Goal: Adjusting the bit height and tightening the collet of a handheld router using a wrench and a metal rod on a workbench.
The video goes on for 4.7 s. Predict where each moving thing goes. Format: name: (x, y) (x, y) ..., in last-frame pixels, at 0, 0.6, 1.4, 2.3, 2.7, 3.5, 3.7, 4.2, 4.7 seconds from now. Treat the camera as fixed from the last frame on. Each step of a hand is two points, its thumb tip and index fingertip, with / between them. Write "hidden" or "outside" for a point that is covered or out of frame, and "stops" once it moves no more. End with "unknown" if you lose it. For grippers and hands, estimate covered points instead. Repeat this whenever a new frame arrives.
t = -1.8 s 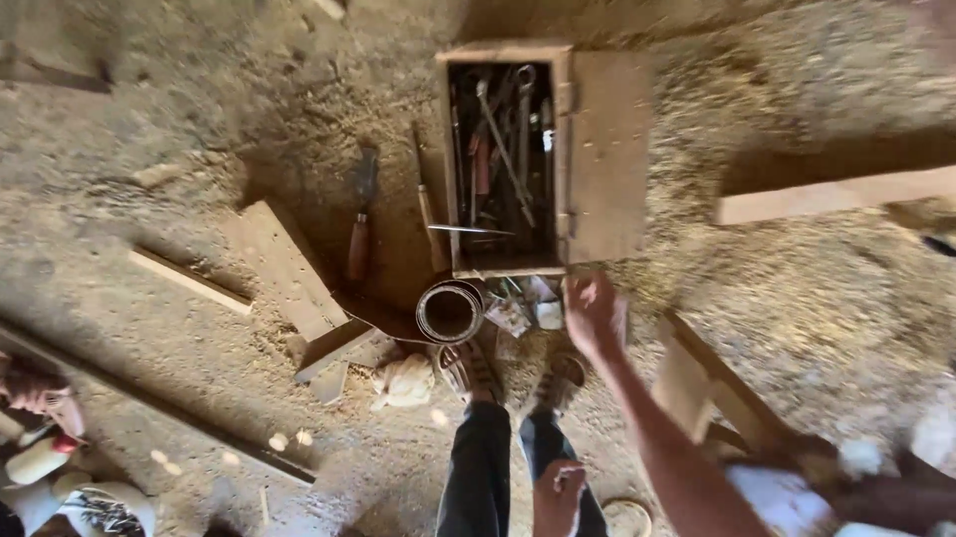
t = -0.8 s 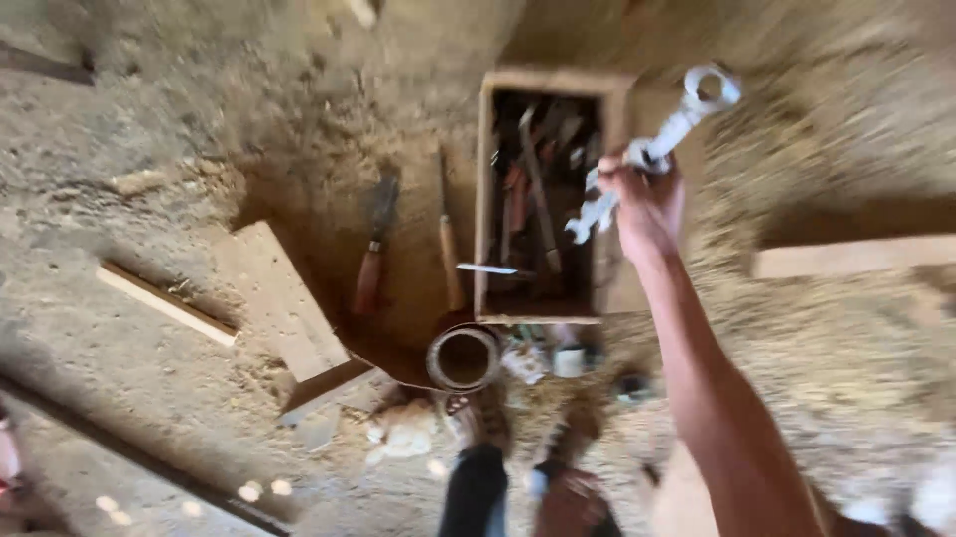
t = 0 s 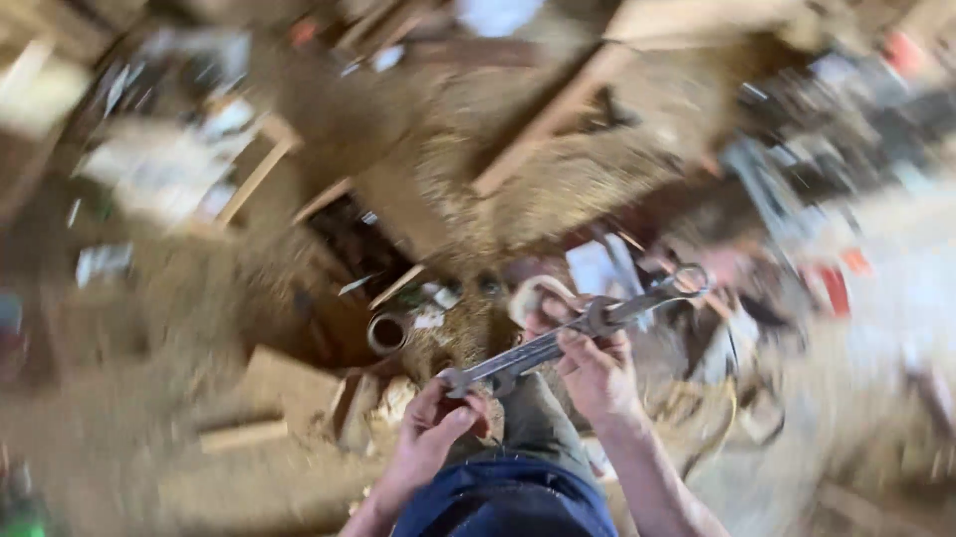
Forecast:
large combination wrench: (635, 307) outside outside outside outside outside outside outside outside
smaller open-end wrench: (523, 357) outside outside outside outside outside outside outside outside
left hand: (471, 407)/(473, 395) outside outside outside outside outside outside outside outside
right hand: (565, 338)/(573, 306) outside outside outside outside outside outside outside outside

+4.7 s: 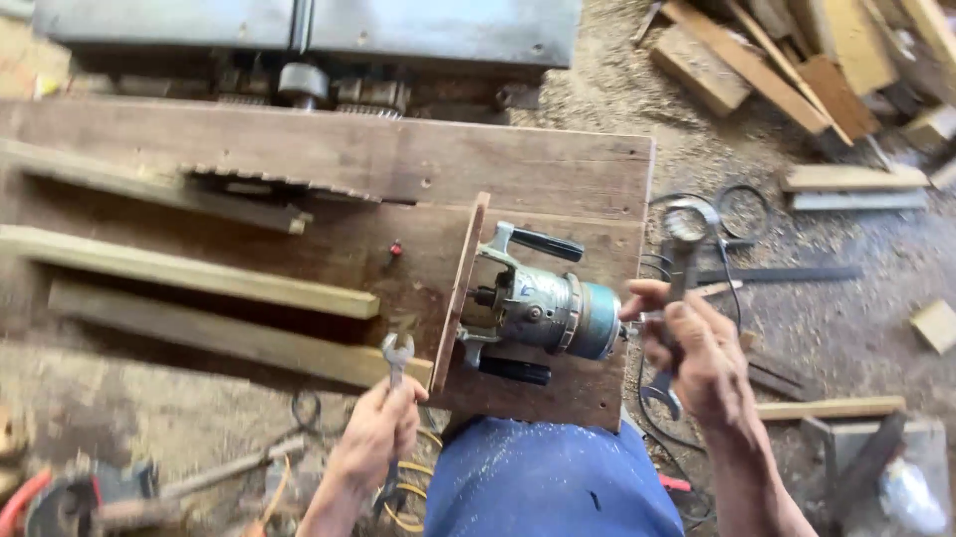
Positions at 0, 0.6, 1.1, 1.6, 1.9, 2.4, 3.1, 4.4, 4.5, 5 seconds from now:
large combination wrench: (677, 306) (657, 312) (671, 333) (600, 320) (607, 334) (594, 326) (588, 325) (552, 351) (535, 352) (482, 402)
smaller open-end wrench: (393, 418) (459, 362) (486, 323) hidden hidden hidden hidden hidden hidden hidden
handheld router with wooden base plate: (535, 309) (535, 309) (535, 309) (534, 310) (536, 310) (535, 310) (535, 310) (518, 311) (518, 311) (511, 315)
left hand: (405, 390)/(419, 392) (423, 412)/(450, 362) (453, 330)/(453, 333) (492, 237)/(494, 249) (517, 171)/(535, 186) (477, 304)/(506, 296) (475, 260)/(498, 253) (494, 209)/(497, 208) (496, 210)/(499, 209) (491, 223)/(496, 220)
right hand: (668, 305)/(631, 286) (624, 330)/(612, 322) (638, 349)/(622, 337) (569, 328)/(559, 313) (570, 332)/(561, 327) (564, 324)/(559, 313) (563, 320)/(559, 310) (527, 364)/(531, 360) (515, 367)/(521, 362) (458, 406)/(463, 407)

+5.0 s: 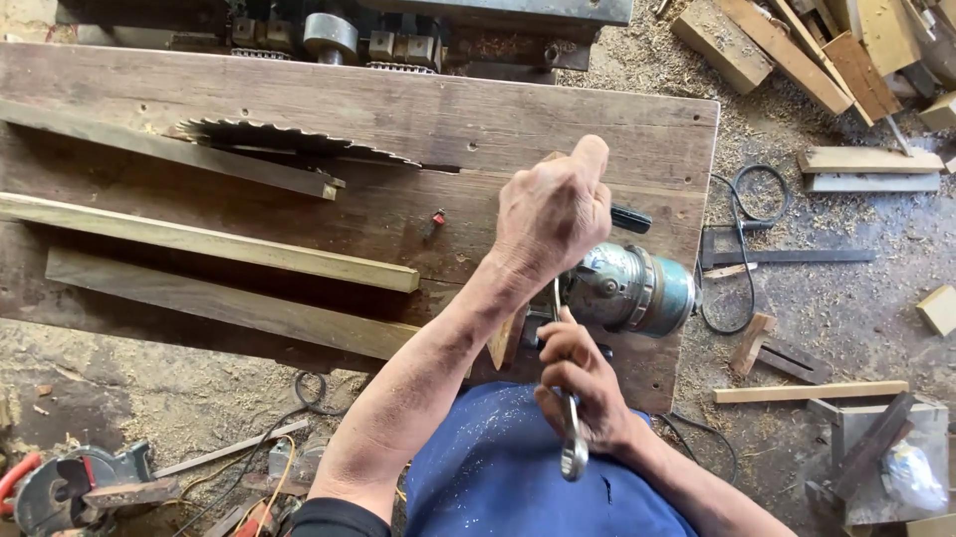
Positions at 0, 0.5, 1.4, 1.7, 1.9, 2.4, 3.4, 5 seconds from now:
large combination wrench: (566, 380) (577, 379) (571, 389) (581, 380) (586, 373) (620, 345) (600, 382) (588, 420)
left hand: (586, 184)/(591, 181) (587, 188)/(589, 192) (600, 198)/(618, 200) (612, 183)/(616, 176) (615, 158)/(619, 165) (643, 107)/(644, 132) (667, 91)/(678, 101) (690, 43)/(689, 57)
right hand: (540, 385)/(544, 386) (549, 377)/(524, 375) (539, 389)/(516, 391) (547, 391)/(524, 390) (559, 375)/(534, 381) (619, 383)/(617, 407) (587, 385)/(613, 446) (535, 494)/(557, 536)

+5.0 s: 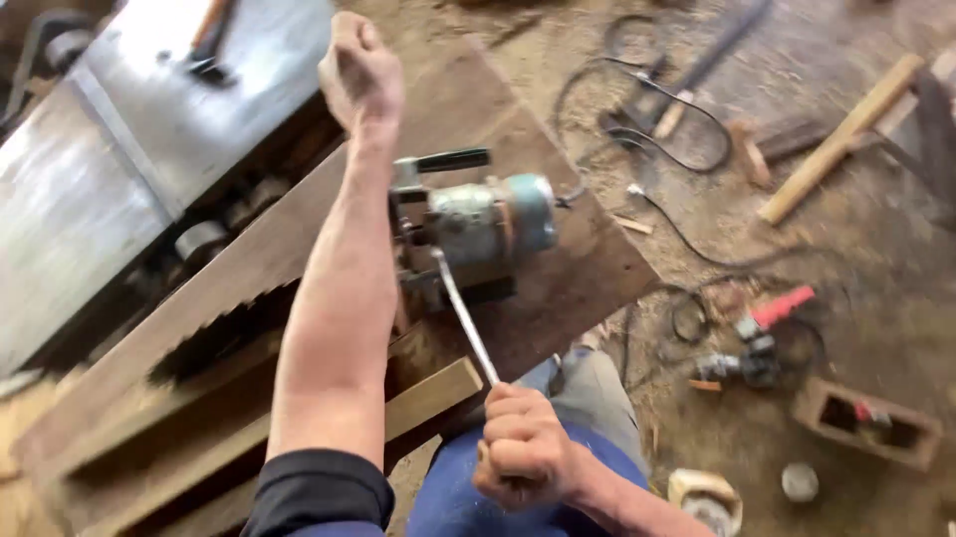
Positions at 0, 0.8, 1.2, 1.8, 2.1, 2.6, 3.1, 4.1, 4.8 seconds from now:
large combination wrench: (481, 358) (415, 322) (378, 275) (433, 345) (441, 344) (445, 345) (438, 340) (384, 138) (391, 133)
smaller open-end wrench: hidden (333, 279) (302, 310) hidden hidden hidden hidden (384, 301) (398, 297)
left hand: (348, 47)/(362, 53) (286, 280)/(302, 260) (217, 337)/(216, 328) (244, 190)/(237, 181) (305, 110)/(305, 92) (356, 85)/(367, 75) (313, 26)/outside (414, 356)/(409, 360) (413, 358)/(417, 351)
right hand: (478, 450)/(529, 466) (432, 338)/(472, 381) (399, 275)/(447, 314) (411, 417)/(455, 423) (418, 419)/(462, 425) (419, 419)/(464, 426) (410, 402)/(454, 413) outside/(368, 38) (340, 6)/(349, 40)

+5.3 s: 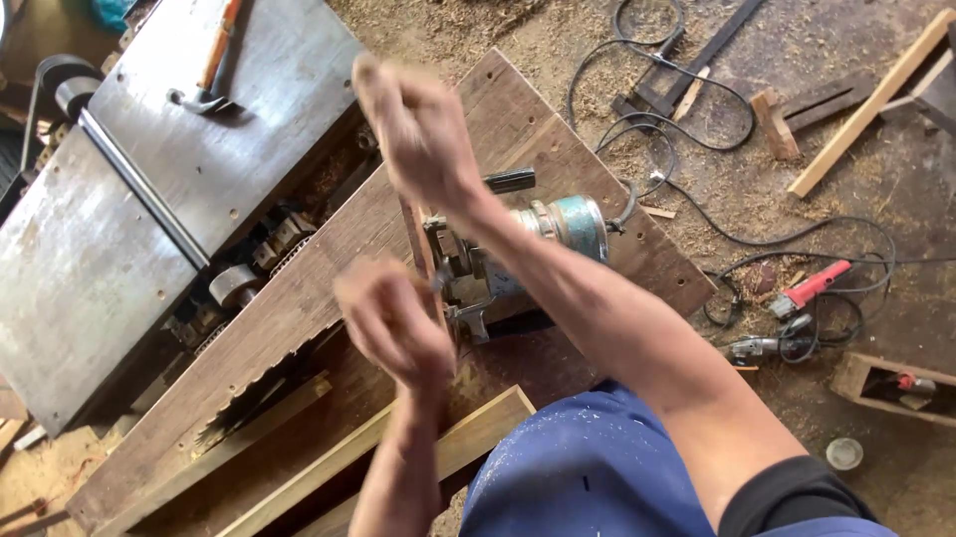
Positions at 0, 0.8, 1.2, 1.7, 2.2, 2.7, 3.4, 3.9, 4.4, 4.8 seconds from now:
large combination wrench: (445, 201) (523, 325) (561, 392) (570, 339) (559, 346) stops
smaller open-end wrench: (426, 292) (367, 299) (348, 302) (519, 374) (512, 350) stops
handheld router with wooden base plate: (511, 251) (511, 251) (511, 251) (511, 251) (512, 256) (514, 241) (518, 232) (526, 227) (518, 233) (519, 232)
small red router bit: (402, 330) (402, 330) (402, 330) (402, 330) hidden hidden (440, 257) stops
left hand: (399, 277)/(422, 293) (312, 210)/(328, 205) (360, 219)/(370, 230) (610, 372)/(612, 371) (403, 296)/(415, 293) (434, 272)/(430, 257) (441, 269)/(441, 251) stops
right hand: (371, 74)/(392, 133) (578, 310)/(598, 355) (647, 276)/(671, 329) (624, 259)/(636, 289) (464, 270)/(458, 251) (467, 276)/(469, 253) (473, 264)/(459, 237) (485, 254)/(471, 222) (478, 252)/(466, 231) (474, 254)/(468, 234)

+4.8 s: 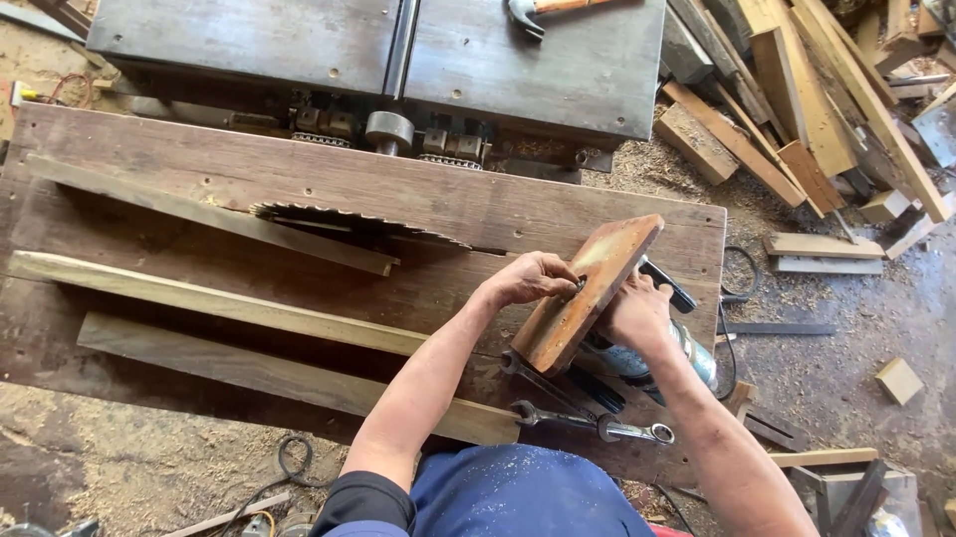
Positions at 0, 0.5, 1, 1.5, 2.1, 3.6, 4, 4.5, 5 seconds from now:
small red router bit: (577, 282) (577, 283) (576, 282) (576, 285) (577, 283) (575, 278) (523, 276) (522, 278) (493, 296)
left hand: (573, 291)/(578, 284) (574, 291)/(578, 284) (572, 290)/(576, 282) (572, 290)/(576, 283) (572, 289)/(575, 286) (570, 276)/(566, 262) (511, 292)/(514, 274) (525, 290)/(517, 282) (504, 478)/(486, 467)
right hand: (603, 309)/(607, 292) (612, 309)/(609, 293) (607, 319)/(610, 302) (610, 308)/(611, 292) (604, 311)/(607, 291) (588, 311)/(599, 283) (596, 320)/(605, 293) (591, 295)/(580, 269) (535, 479)/(545, 471)

